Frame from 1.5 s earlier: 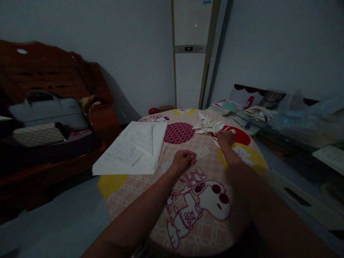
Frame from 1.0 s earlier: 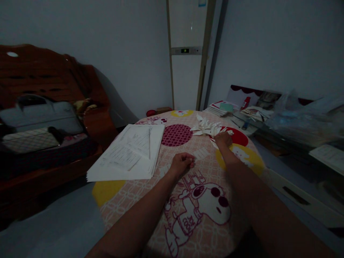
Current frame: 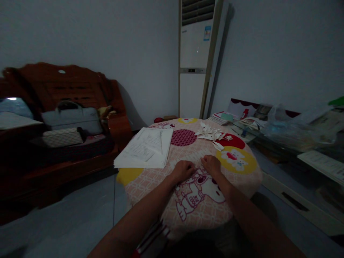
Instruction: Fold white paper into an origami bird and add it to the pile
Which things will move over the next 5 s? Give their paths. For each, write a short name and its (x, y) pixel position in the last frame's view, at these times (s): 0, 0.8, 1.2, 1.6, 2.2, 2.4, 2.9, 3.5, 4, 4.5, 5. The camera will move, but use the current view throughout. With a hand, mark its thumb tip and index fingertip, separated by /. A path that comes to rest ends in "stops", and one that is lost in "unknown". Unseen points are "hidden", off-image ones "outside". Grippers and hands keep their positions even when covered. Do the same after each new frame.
white printed paper sheet: (154, 141) (154, 141) (155, 142) (156, 142) (170, 143) (184, 148) (174, 146) (175, 147) (185, 154) (193, 168) (193, 169)
left hand: (195, 168)/(192, 173) (161, 155)/(161, 149) (164, 155)/(164, 149) (166, 156)/(166, 154) (185, 162)/(186, 154) (196, 168)/(199, 165) (175, 156)/(174, 152) (173, 157)/(165, 145) (180, 161)/(175, 148) (184, 164)/(182, 154) (188, 169)/(182, 153)
right hand: (203, 159)/(205, 162) (204, 159)/(206, 164) (204, 159)/(205, 162) (204, 159)/(205, 163) (204, 156)/(205, 163) (204, 155)/(205, 162) (205, 157)/(206, 163) (205, 157)/(206, 163) (206, 156)/(205, 156) (205, 159)/(205, 155) (206, 159)/(206, 158)

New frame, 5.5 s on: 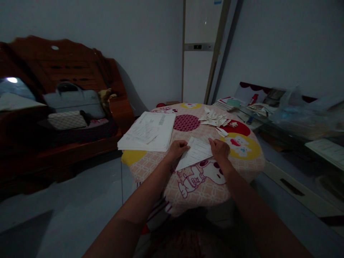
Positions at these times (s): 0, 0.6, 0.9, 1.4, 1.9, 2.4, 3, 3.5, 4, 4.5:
white printed paper sheet: (195, 152) (195, 156) (195, 155) (191, 148) (190, 148) (190, 148) (190, 147) (196, 151) (207, 154) (204, 166)
left hand: (189, 148)/(187, 150) (191, 154)/(189, 147) (191, 152)/(189, 153) (185, 143)/(182, 147) (184, 139)/(183, 147) (188, 141)/(186, 146) (178, 138)/(177, 143) (177, 144)/(176, 134) (193, 153)/(201, 137) (196, 156)/(202, 141)
right hand: (210, 140)/(212, 146) (209, 144)/(211, 147) (208, 143)/(211, 147) (207, 144)/(206, 145) (207, 145)/(206, 147) (208, 144)/(207, 146) (203, 149)/(200, 146) (215, 152)/(208, 151) (216, 151)/(211, 150) (210, 154)/(206, 155)

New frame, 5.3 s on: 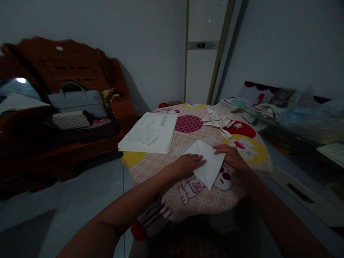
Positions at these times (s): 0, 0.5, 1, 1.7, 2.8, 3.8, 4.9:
white printed paper sheet: (206, 162) (202, 153) (200, 153) (201, 153) (200, 153) (200, 153) (202, 149)
left hand: (194, 172)/(206, 162) (193, 164)/(194, 166) (187, 154)/(188, 145) (186, 153)/(188, 146) (186, 153)/(188, 146) (187, 154)/(192, 145) (192, 159)/(204, 162)
right hand: (219, 156)/(214, 155) (219, 159)/(217, 163) (216, 153)/(213, 151) (216, 152)/(213, 152) (215, 152)/(213, 153) (215, 152)/(213, 153) (208, 159)/(205, 160)

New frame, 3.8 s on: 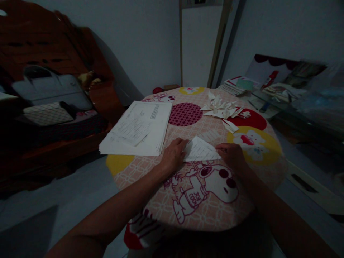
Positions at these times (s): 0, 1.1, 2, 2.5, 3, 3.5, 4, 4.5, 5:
white printed paper sheet: (200, 151) (202, 148) (208, 151) (201, 149) (196, 152) (197, 151) (199, 150) (199, 148) (204, 162)
left hand: (185, 153)/(189, 142) (190, 160)/(205, 162) (191, 160)/(205, 161) (186, 165)/(199, 163) (166, 170)/(178, 166) (178, 164)/(180, 148) (187, 162)/(188, 144) (186, 166)/(192, 156) (186, 172)/(194, 164)
right hand: (218, 150)/(214, 150) (208, 160)/(205, 160) (236, 155)/(234, 155) (213, 158)/(213, 159) (213, 159)/(213, 159) (213, 149)/(211, 143) (214, 151)/(210, 144) (211, 151)/(210, 144) (221, 161)/(219, 156)

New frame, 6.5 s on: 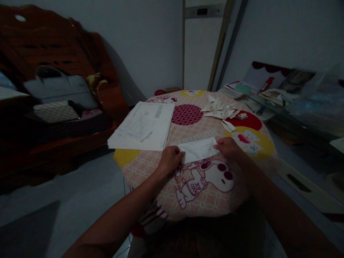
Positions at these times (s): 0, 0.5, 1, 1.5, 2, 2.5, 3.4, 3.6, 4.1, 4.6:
left hand: (183, 153)/(181, 157) (182, 152)/(181, 156) (182, 152)/(180, 157) (182, 152)/(179, 157) (182, 151)/(179, 156) (181, 152)/(179, 155) (194, 166)/(199, 156) (195, 170)/(200, 157) stops
right hand: (215, 147)/(219, 150) (215, 146)/(221, 150) (214, 145)/(220, 150) (215, 145)/(219, 150) (215, 145)/(218, 149) (215, 145)/(218, 149) (215, 145)/(218, 149) (215, 145)/(217, 149) (215, 140)/(214, 143) (204, 151)/(200, 153)

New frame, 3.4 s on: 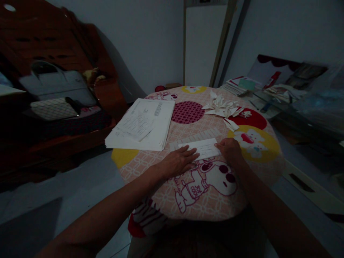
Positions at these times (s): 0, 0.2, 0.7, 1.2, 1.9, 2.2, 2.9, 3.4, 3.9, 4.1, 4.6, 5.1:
left hand: (194, 167)/(200, 157) (196, 171)/(201, 158) (196, 172)/(202, 160) (196, 172)/(202, 160) (196, 172)/(202, 160) (196, 172)/(202, 160) (185, 175)/(191, 165) (175, 166)/(177, 153) (182, 164)/(177, 141) (182, 163)/(176, 140) (180, 152)/(170, 131) (177, 147)/(170, 128)
right hand: (216, 144)/(219, 149) (216, 144)/(219, 149) (217, 140)/(216, 143) (205, 152)/(201, 153) (216, 155)/(213, 156) (227, 149)/(224, 150) (212, 155)/(211, 155) (218, 145)/(218, 139) (214, 142)/(217, 138) (214, 141)/(217, 139) (222, 137)/(224, 136) (222, 141)/(223, 144)

